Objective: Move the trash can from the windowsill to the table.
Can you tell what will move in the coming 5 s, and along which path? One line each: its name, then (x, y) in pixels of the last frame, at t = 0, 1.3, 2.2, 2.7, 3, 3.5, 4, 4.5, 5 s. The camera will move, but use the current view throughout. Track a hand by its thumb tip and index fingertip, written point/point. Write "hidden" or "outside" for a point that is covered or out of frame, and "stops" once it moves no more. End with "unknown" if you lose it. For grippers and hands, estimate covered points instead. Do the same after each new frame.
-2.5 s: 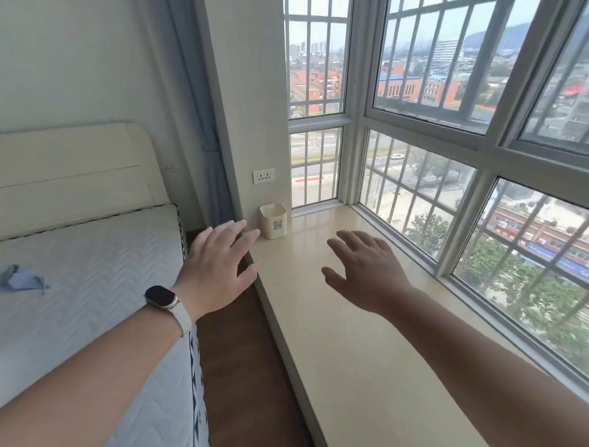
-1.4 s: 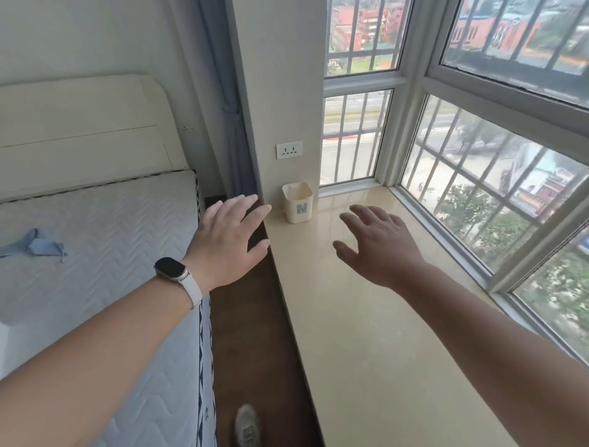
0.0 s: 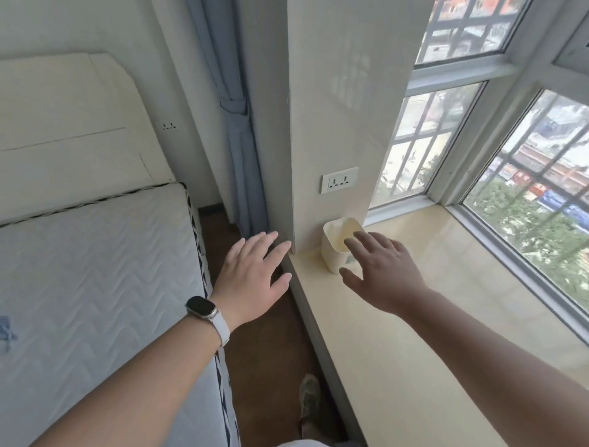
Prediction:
cream plastic trash can: (341, 243) (341, 243) (351, 241) (388, 224) (419, 225) (449, 248) (491, 324) outside hidden
left hand: (287, 273)/(285, 245) (332, 241)/(319, 231) (350, 250)/(334, 224) (383, 207)/(374, 200) (410, 208)/(409, 194) (421, 230)/(439, 205) (456, 289)/(498, 272) outside unknown
right hand: (344, 272)/(351, 248) (372, 241)/(381, 242) (379, 237)/(370, 237) (421, 226)/(409, 225) (457, 232)/(443, 230) (489, 268)/(475, 263) (526, 375)/(527, 355) outside unknown

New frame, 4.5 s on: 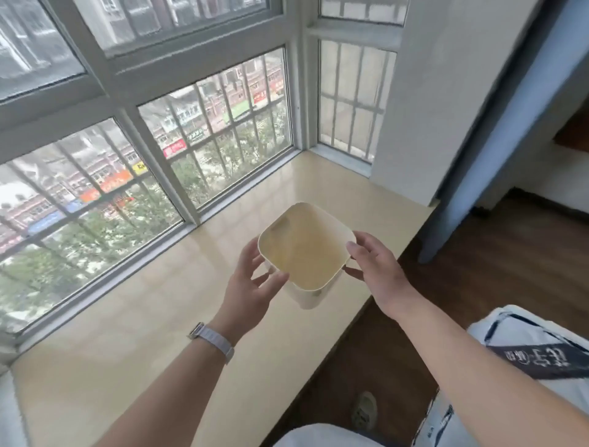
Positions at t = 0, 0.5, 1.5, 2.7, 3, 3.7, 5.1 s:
cream plastic trash can: (306, 252) (448, 204) (569, 140) outside outside outside outside
left hand: (287, 270)/(269, 235) (436, 210)/(409, 182) (555, 133)/(549, 119) outside outside outside outside
right hand: (348, 242)/(339, 233) (491, 204)/(485, 195) outside outside outside outside outside

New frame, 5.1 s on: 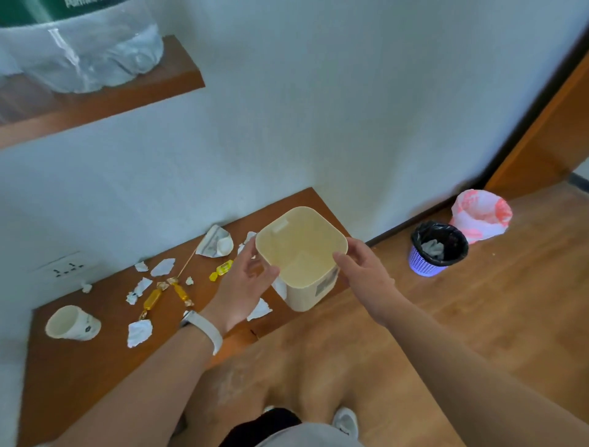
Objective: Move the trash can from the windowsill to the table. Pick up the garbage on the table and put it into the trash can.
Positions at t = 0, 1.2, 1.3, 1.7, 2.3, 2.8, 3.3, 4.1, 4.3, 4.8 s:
cream plastic trash can: (302, 256) (291, 200) stops
white tissue piece: (260, 309) (260, 309) (260, 309) (260, 309) (260, 309) (260, 309) (255, 306) (227, 284) (224, 264) (270, 193)
pair of white paper scraps: (247, 242) (247, 242) (247, 242) (247, 242) (247, 242) (247, 242) (247, 246) (254, 264) (251, 251) (296, 191)
left hand: (281, 261)/(271, 231) (274, 197)/(264, 183) (274, 198)/(263, 185) (272, 195)/(269, 189) (267, 253)/(252, 241) (257, 298)/(237, 289) (250, 307)/(244, 305) (222, 289)/(223, 289) (219, 268)/(221, 269) (261, 196)/(264, 200)
right hand: (334, 250)/(335, 239) (308, 200)/(313, 189) (308, 200)/(313, 189) (312, 196)/(314, 190) (316, 226)/(306, 217) (274, 255)/(264, 243) (248, 258)/(243, 247) (252, 259)/(249, 258) (250, 244)/(246, 245) (301, 186)/(296, 186)

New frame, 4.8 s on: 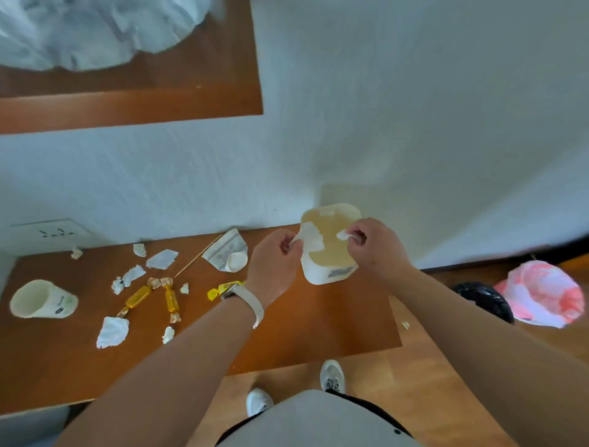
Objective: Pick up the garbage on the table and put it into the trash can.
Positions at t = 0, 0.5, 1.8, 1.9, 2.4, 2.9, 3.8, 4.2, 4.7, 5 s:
white tissue piece: (310, 237) (313, 249) hidden hidden hidden hidden hidden hidden hidden hidden
pair of white paper scraps: (344, 235) (340, 248) hidden hidden hidden hidden hidden hidden hidden hidden
yellow wrapped candy: (224, 289) (224, 289) (224, 289) (224, 289) (228, 299) (251, 280) (347, 257) (339, 253) (330, 248) (330, 248)
small white paper wad: (168, 335) (168, 335) (168, 335) (168, 335) (173, 345) (209, 304) hidden hidden hidden hidden
left hand: (298, 239)/(300, 244) (305, 243)/(305, 242) (172, 348)/(171, 328) (172, 347)/(172, 327) (166, 352)/(168, 343) (210, 304)/(209, 296) (323, 253)/(320, 241) (298, 270)/(291, 250) (214, 317)/(205, 292) (167, 329)/(163, 308)
right hand: (355, 239)/(347, 235) (350, 248)/(346, 240) (231, 305)/(225, 287) (230, 305)/(223, 287) (233, 309)/(229, 299) (252, 291)/(250, 279) (358, 255)/(357, 251) (324, 262)/(318, 249) (250, 295)/(245, 277) (226, 299)/(224, 277)

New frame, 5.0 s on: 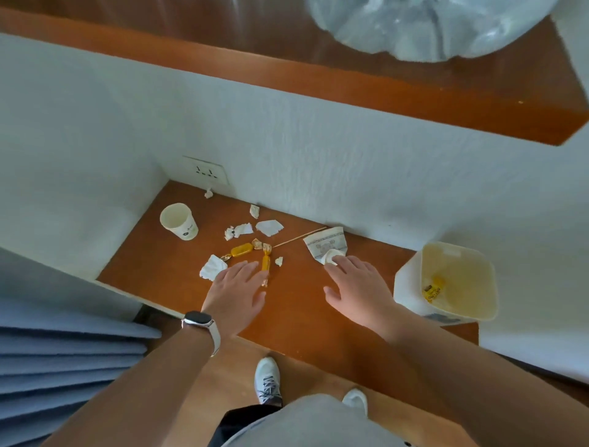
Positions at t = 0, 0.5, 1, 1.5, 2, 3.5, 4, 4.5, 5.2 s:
orange wrapped candy: (266, 263) (266, 263) (269, 262) (282, 257) (399, 254) hidden hidden hidden hidden
crushed paper cup: (327, 245) (327, 245) (330, 251) (341, 256) (439, 261) (441, 294) stops
white tissue piece: (213, 268) (213, 268) (213, 268) (213, 268) (213, 268) (213, 268) (213, 268) (217, 267) (225, 267)
left hand: (265, 290)/(266, 271) (261, 274)/(260, 260) (266, 264)/(260, 268) (278, 261)/(273, 267) (395, 260)/(388, 262) (296, 283)/(293, 260) (223, 279)/(224, 262) (215, 275)/(216, 261) (219, 270)/(220, 268)
right hand: (324, 289)/(328, 269) (315, 272)/(322, 250) (322, 272)/(329, 255) (326, 274)/(338, 259) (423, 282)/(434, 269) (338, 284)/(341, 262) (280, 273)/(283, 256) (278, 270)/(281, 258) (286, 269)/(284, 266)

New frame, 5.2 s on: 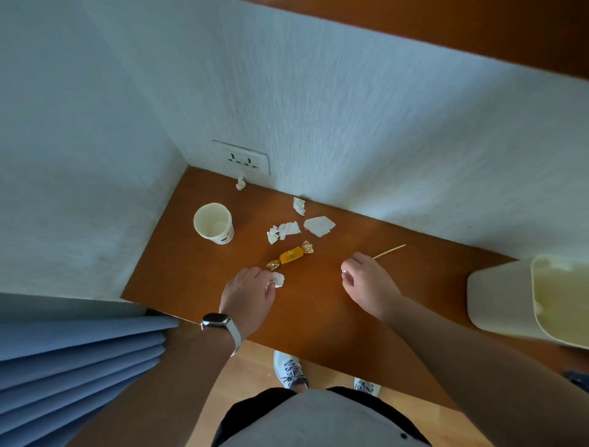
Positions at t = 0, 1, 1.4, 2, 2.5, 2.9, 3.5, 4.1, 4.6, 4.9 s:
white tissue piece: (277, 279) (527, 288) outside (580, 311) (563, 313) hidden hidden hidden hidden hidden
tiny white paper wad: (343, 271) (552, 299) outside hidden hidden hidden hidden hidden hidden hidden
orange wrapped candy: (291, 255) (291, 255) (291, 255) (291, 255) (291, 255) (291, 255) (297, 256) (303, 269) (368, 268) (457, 275)
thin wooden skewer: (381, 254) (381, 254) (381, 254) (381, 254) (381, 254) (381, 254) (377, 261) (377, 278) (440, 287) (542, 291)
left hand: (271, 283)/(271, 281) (512, 289)/(507, 288) (587, 309)/(575, 303) (498, 305)/(495, 280) (342, 299)/(340, 276) (294, 281)/(292, 253) (292, 268)/(292, 254) (300, 274)/(296, 261) (370, 279)/(368, 261) (458, 285)/(460, 263)
right hand: (347, 278)/(346, 276) (555, 303)/(553, 305) outside (565, 316)/(545, 298) (414, 304)/(410, 282) (375, 289)/(373, 270) (380, 273)/(376, 266) (384, 282)/(386, 284) (439, 292)/(441, 292) (536, 302)/(539, 305)

